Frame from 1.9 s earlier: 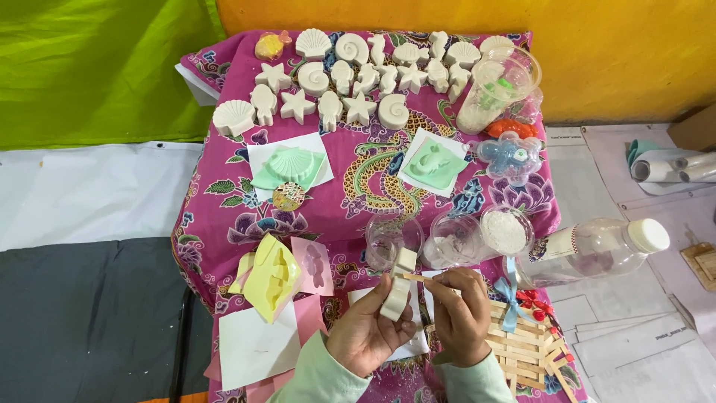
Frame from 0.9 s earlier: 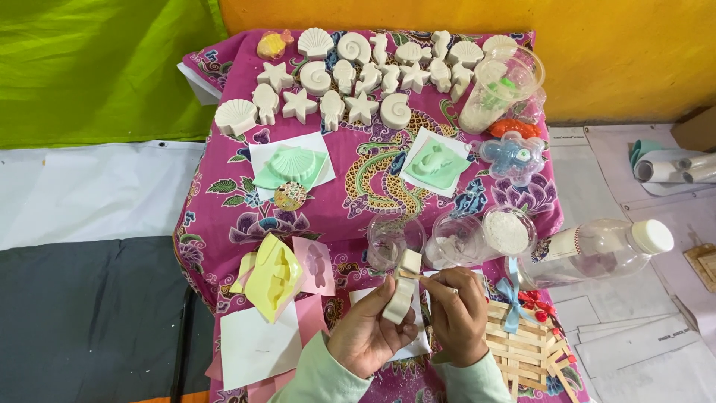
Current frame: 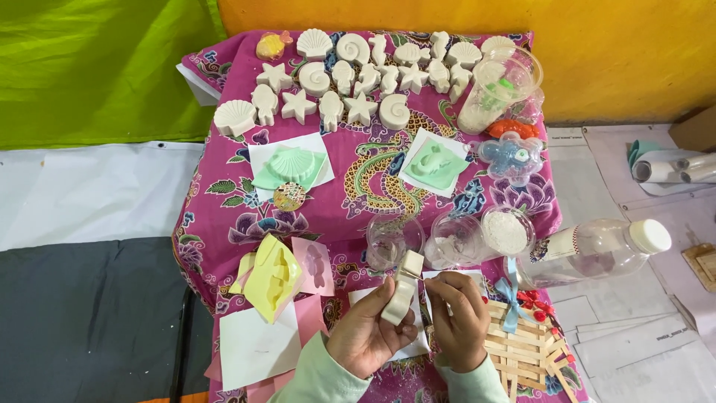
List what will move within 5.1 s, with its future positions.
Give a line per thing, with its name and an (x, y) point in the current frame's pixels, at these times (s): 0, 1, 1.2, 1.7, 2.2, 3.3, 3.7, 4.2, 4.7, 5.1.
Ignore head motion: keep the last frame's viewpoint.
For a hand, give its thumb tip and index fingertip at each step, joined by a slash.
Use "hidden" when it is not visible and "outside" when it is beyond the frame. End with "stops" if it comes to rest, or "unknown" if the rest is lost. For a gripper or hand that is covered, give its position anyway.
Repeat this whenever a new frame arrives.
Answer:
small flat wooden stick: (416, 276) (418, 290) (420, 289) (421, 293) (431, 299) (419, 309) (416, 309) (414, 310) (418, 307) (412, 310)
left hand: (385, 279)/(404, 285) (385, 280)/(405, 286) (385, 283)/(405, 286) (389, 285)/(402, 287) (394, 291)/(406, 283) (390, 284)/(395, 294) (392, 286)/(396, 286) (390, 285)/(394, 285) (384, 282)/(398, 283) (378, 279)/(400, 279)
right hand: (430, 293)/(429, 283) (429, 306)/(432, 297) (433, 305)/(433, 295) (426, 314)/(429, 302) (437, 318)/(441, 308) (424, 325)/(427, 316) (424, 326)/(427, 319) (422, 330)/(423, 320) stops

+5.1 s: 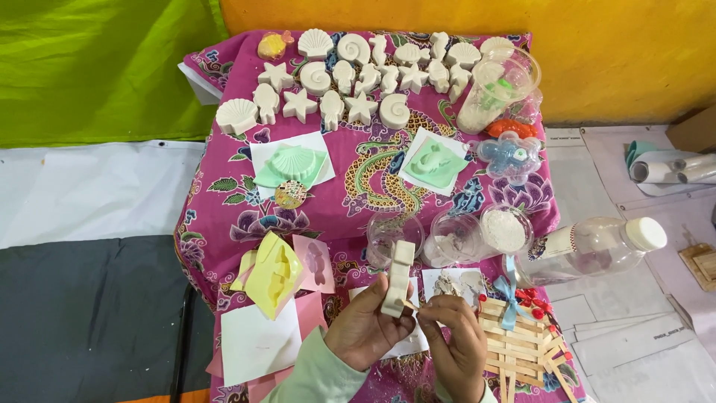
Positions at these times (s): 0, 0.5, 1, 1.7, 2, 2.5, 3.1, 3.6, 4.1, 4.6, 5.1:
white plaster fish figure: (398, 279) (397, 280) (396, 279) (401, 284) (402, 286) (400, 285) (397, 281) (396, 280) (398, 283) (406, 294) (412, 304)
small flat wooden stick: (412, 307) (410, 304) (407, 306) (410, 306) (409, 302) (410, 310) (405, 317) (398, 325) (422, 315) (431, 308) (424, 302)
left hand: (378, 277)/(399, 277) (380, 278)/(400, 281) (377, 277)/(399, 283) (387, 282)/(394, 283) (388, 284)/(391, 286) (386, 282)/(392, 285) (384, 280)/(393, 281) (382, 279)/(397, 280) (384, 281)/(395, 284) (397, 297)/(405, 279) (400, 308)/(409, 290)
right hand: (420, 323)/(421, 314) (419, 321)/(419, 310) (417, 321)/(417, 315) (422, 322)/(421, 312) (421, 320)/(422, 309) (419, 327)/(420, 318) (415, 330)/(417, 324) (411, 336)/(410, 327) (424, 328)/(427, 320) (439, 320)/(440, 314) (432, 314)/(435, 311)

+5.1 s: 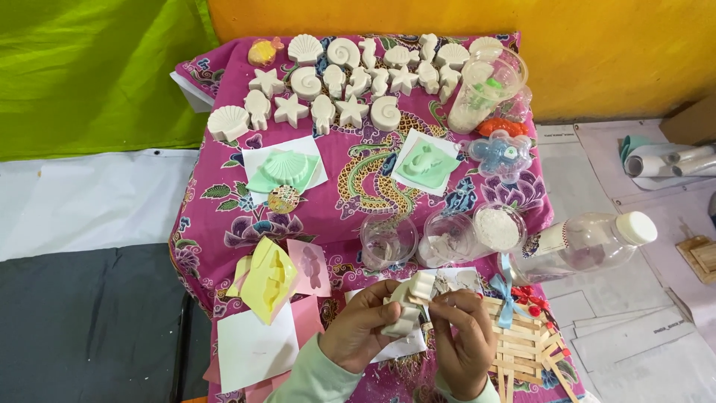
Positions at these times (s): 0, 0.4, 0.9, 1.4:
white plaster fish figure: (408, 303) (409, 306) (410, 321) (410, 326)
small flat wooden stick: (420, 301) (422, 304) (424, 328) (430, 330)
left hand: (396, 307)/(406, 289) (398, 312)/(404, 292) (402, 333)/(411, 308) (402, 340)/(410, 312)
right hand: (428, 313)/(431, 309) (428, 317)/(433, 312) (434, 340)/(433, 333) (434, 345)/(437, 339)

